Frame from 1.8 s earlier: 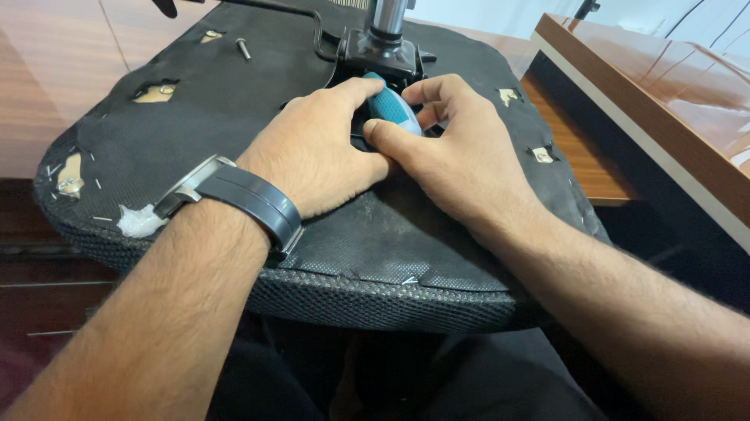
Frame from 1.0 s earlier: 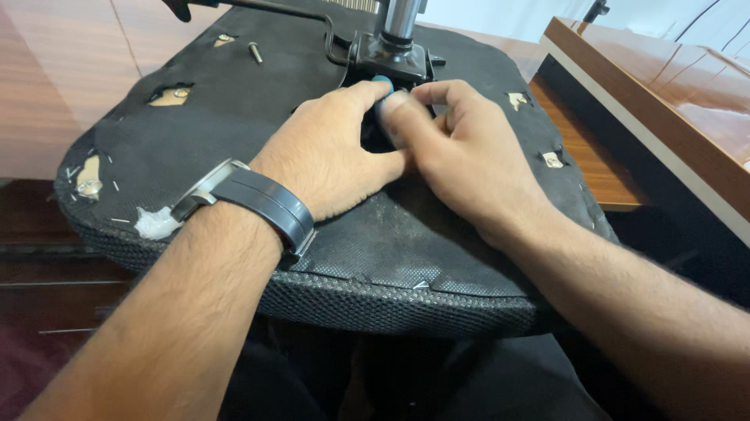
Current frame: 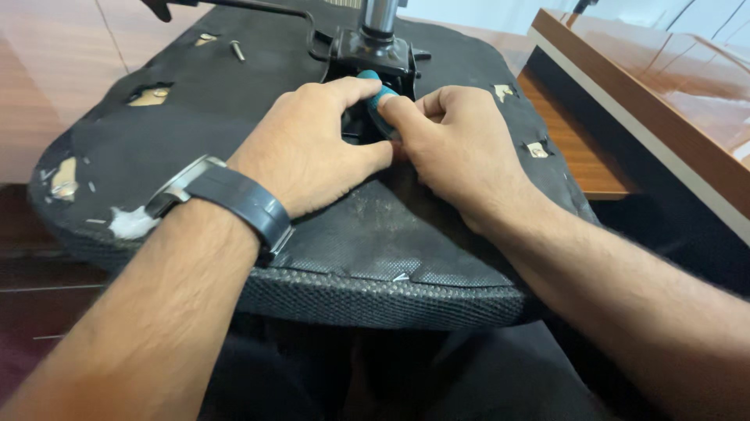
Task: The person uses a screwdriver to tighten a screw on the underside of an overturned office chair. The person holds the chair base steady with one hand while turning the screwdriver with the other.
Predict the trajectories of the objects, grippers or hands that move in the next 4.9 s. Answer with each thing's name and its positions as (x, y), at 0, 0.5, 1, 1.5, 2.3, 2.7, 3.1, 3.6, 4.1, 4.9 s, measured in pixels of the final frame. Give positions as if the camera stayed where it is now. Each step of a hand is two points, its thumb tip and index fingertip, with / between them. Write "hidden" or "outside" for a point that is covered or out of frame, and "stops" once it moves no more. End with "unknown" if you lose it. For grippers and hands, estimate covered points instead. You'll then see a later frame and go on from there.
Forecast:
teal and grey screwdriver: (380, 101) (375, 109) (372, 107) (379, 108) (372, 104) (381, 114) (382, 100) (367, 108) (376, 112) (356, 68)
left hand: (389, 148)/(380, 84) (387, 157)/(378, 92) (391, 157)/(380, 93) (375, 159)/(374, 83) (377, 160)/(376, 97) (402, 156)/(384, 83) (400, 138)/(382, 78) (407, 193)/(319, 43) (364, 172)/(346, 129) (321, 123)/(331, 109)
right hand: (386, 102)/(401, 146) (380, 105)/(400, 132) (383, 104)/(398, 152) (363, 128)/(401, 109) (373, 113)/(396, 111) (403, 92)/(375, 78) (420, 59)/(383, 82) (405, 144)/(392, 75) (471, 143)/(398, 77) (316, 126)/(332, 84)

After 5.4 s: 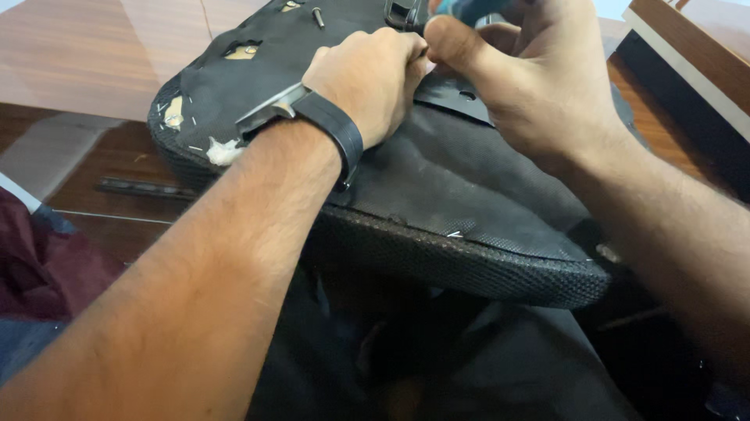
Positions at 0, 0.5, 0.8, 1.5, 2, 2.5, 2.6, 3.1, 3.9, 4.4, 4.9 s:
teal and grey screwdriver: (466, 9) (471, 30) (469, 21) (479, 47) (459, 45) (480, 36) (510, 13) (507, 34) (634, 1) (548, 25) (482, 38)
left hand: (427, 58)/(422, 62) (413, 76)/(411, 70) (410, 78)/(413, 68) (409, 73)/(422, 57) (410, 75)/(424, 62) (409, 69)/(403, 53) (418, 81)/(399, 52) (418, 70)/(414, 60) (443, 95)/(441, 52) (466, 88)/(473, 71) (451, 91)/(467, 88)
right hand: (427, 35)/(433, 7) (415, 76)/(424, 35) (419, 79)/(414, 42) (406, 82)/(405, 70) (431, 79)/(432, 85) (419, 80)/(430, 66) (429, 55)/(435, 45) (425, 73)/(428, 72) (551, 34)/(542, 32) (475, 74)/(472, 75) (452, 90)/(452, 77)

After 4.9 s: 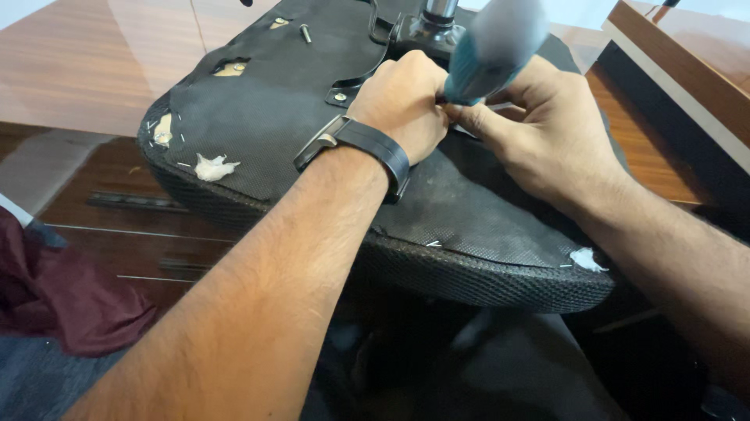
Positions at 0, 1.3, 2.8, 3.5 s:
teal and grey screwdriver: (480, 61) (457, 139) (463, 138) (633, 17)
left hand: (448, 107)/(463, 104) (459, 135)/(458, 123) (463, 130)/(462, 125) (417, 63)/(423, 46)
right hand: (455, 108)/(452, 96) (451, 139)/(441, 114) (454, 137)/(450, 112) (550, 40)/(546, 37)

